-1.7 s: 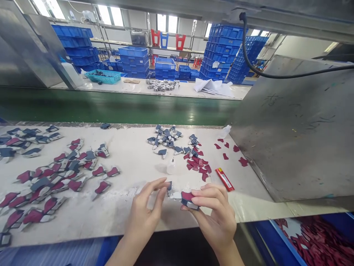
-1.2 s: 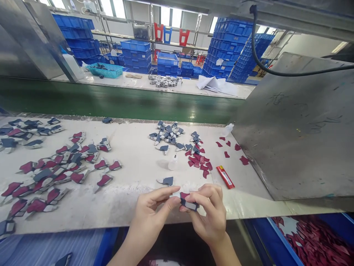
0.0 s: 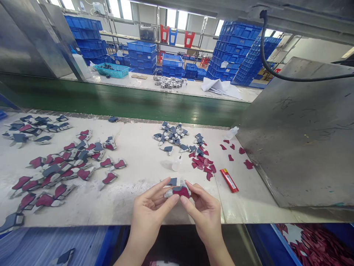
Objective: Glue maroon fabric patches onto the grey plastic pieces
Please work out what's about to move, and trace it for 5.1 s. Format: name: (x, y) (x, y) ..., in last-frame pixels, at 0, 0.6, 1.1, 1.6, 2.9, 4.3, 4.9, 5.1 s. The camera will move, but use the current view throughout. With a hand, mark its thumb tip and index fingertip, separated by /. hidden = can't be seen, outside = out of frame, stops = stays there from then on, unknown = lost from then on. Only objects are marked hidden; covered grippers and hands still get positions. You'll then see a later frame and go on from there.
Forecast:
grey plastic piece with maroon patch: (179, 192) (157, 199) (136, 188) (115, 177) stops
translucent glue bottle: (177, 165) (177, 165) (177, 165) (211, 190) (198, 195) (204, 193) (202, 191) (202, 191)
left hand: (178, 196)/(170, 178) (158, 202)/(156, 189) (136, 176)/(135, 167) (168, 184)/(175, 181) (171, 191)/(173, 188) stops
right hand: (183, 197)/(183, 183) (165, 201)/(161, 194) (171, 178)/(169, 167) (198, 185)/(205, 175) (192, 191)/(191, 189) (200, 187)/(197, 187) (196, 186)/(195, 184) (196, 186)/(196, 185)

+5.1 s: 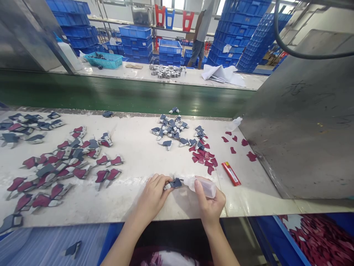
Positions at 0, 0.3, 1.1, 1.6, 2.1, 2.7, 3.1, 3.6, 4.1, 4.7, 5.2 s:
grey plastic piece: (175, 183) (175, 183) (171, 185) (171, 185) (171, 185) (175, 185) (179, 190) (179, 192) (181, 196) (180, 195) (176, 196)
translucent glue bottle: (202, 187) (204, 192) (203, 166) (185, 170) stops
grey plastic piece: (174, 111) (174, 111) (174, 111) (152, 106) (169, 133) (165, 144) stops
maroon fabric patch: hidden hidden hidden hidden (207, 156) (188, 191) (179, 194) (181, 198) (182, 202) (179, 198) (177, 195)
left hand: (171, 188)/(172, 184) (171, 187)/(172, 184) (161, 154)/(159, 153) (155, 108)/(152, 106) (171, 134)/(173, 132) (173, 190)/(175, 184) (175, 199)/(178, 190) (180, 198)/(179, 192) (175, 205)/(180, 201) (173, 205)/(176, 199) (172, 196)/(173, 195)
right hand: (196, 182)/(196, 180) (197, 186)/(197, 183) (199, 169)/(209, 164) (207, 167)/(209, 158) (205, 154)/(205, 156) (190, 192)/(191, 192) (185, 193)/(184, 192) (186, 198)/(182, 191) (187, 198)/(183, 193) (179, 196)/(180, 193) (179, 199)/(179, 192)

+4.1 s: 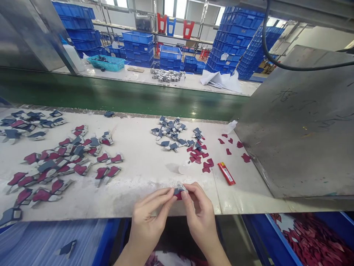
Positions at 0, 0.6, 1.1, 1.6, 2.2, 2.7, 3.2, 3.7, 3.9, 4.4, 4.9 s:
grey plastic piece: (178, 191) (177, 190) (174, 192) (173, 197) (170, 196) (136, 182) (106, 169) stops
grey plastic piece: (164, 143) (164, 143) (164, 143) (164, 143) (164, 143) (164, 143) (162, 143) (155, 150) (156, 157) (147, 157) hidden
maroon fabric patch: (179, 197) (177, 193) (175, 191) (173, 192) (170, 193) (137, 180) (106, 168) stops
left hand: (173, 200)/(177, 195) (170, 200)/(173, 194) (170, 191)/(171, 191) (172, 190)/(175, 198) (167, 191)/(169, 192) (119, 153)/(118, 145) (158, 143)/(163, 142) (150, 153)/(156, 148) (152, 162)/(159, 154) (142, 160)/(146, 156) (40, 104)/(33, 114)
right hand: (184, 193)/(180, 188) (176, 191)/(178, 189) (176, 194)/(176, 187) (181, 193)/(172, 194) (169, 198)/(170, 196) (182, 188)/(178, 186) (175, 184)/(178, 166) (175, 183)/(176, 168) stops

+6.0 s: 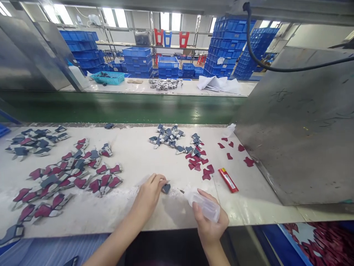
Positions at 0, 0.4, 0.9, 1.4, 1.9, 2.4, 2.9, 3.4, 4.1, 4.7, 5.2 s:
translucent glue bottle: (204, 206) (194, 203) (193, 201) (197, 204) (197, 204) (189, 200) (188, 201) (197, 204) (168, 170) stops
maroon fabric patch: hidden hidden hidden hidden hidden hidden hidden hidden hidden (206, 177) (184, 190)
left hand: (163, 180)/(166, 182) (165, 194)/(168, 190) (166, 194)/(169, 190) (166, 196)/(167, 192) (165, 196)/(167, 191) (164, 197)/(167, 190) (164, 196)/(168, 189) (166, 196)/(168, 190) (164, 198)/(166, 192) (166, 197)/(166, 190) (171, 195)/(168, 182)
right hand: (193, 203)/(197, 193) (186, 200)/(188, 195) (187, 197)/(188, 192) (190, 200)/(191, 195) (189, 198)/(190, 195) (182, 197)/(184, 193) (182, 197)/(181, 195) (191, 198)/(192, 197) (172, 178)/(181, 159) (207, 168)/(204, 172) (188, 190)/(187, 188)

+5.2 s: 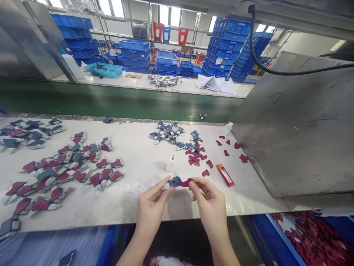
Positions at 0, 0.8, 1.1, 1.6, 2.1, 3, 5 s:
grey plastic piece: (174, 183) (173, 185) (174, 187) (175, 190) (176, 191) (171, 202) (105, 147)
maroon fabric patch: (186, 183) (178, 184) (179, 189) (181, 194) (181, 192) (168, 199) hidden
left hand: (174, 187)/(170, 176) (178, 189)/(175, 180) (177, 189)/(176, 180) (179, 194)/(177, 185) (176, 194)/(175, 186) (169, 201)/(176, 195) (102, 166)/(103, 160)
right hand: (191, 182)/(189, 181) (181, 188)/(180, 190) (183, 187)/(182, 183) (184, 193)/(179, 184) (178, 193)/(178, 184) (173, 201)/(171, 198) unknown

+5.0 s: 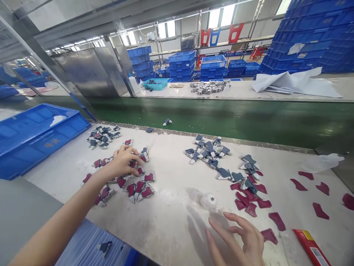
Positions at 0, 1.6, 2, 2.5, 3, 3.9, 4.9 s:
translucent glue bottle: (208, 202) hidden outside outside (243, 261) (249, 265) (236, 253)
grey plastic piece: (167, 122) (179, 171) (195, 216) (202, 224) stops
left hand: (139, 174)/(140, 168) (174, 168)/(185, 163) (194, 220)/(197, 199) (196, 219)/(201, 214) (198, 226)/(200, 221) (197, 227)/(200, 222) (195, 225)/(200, 220)

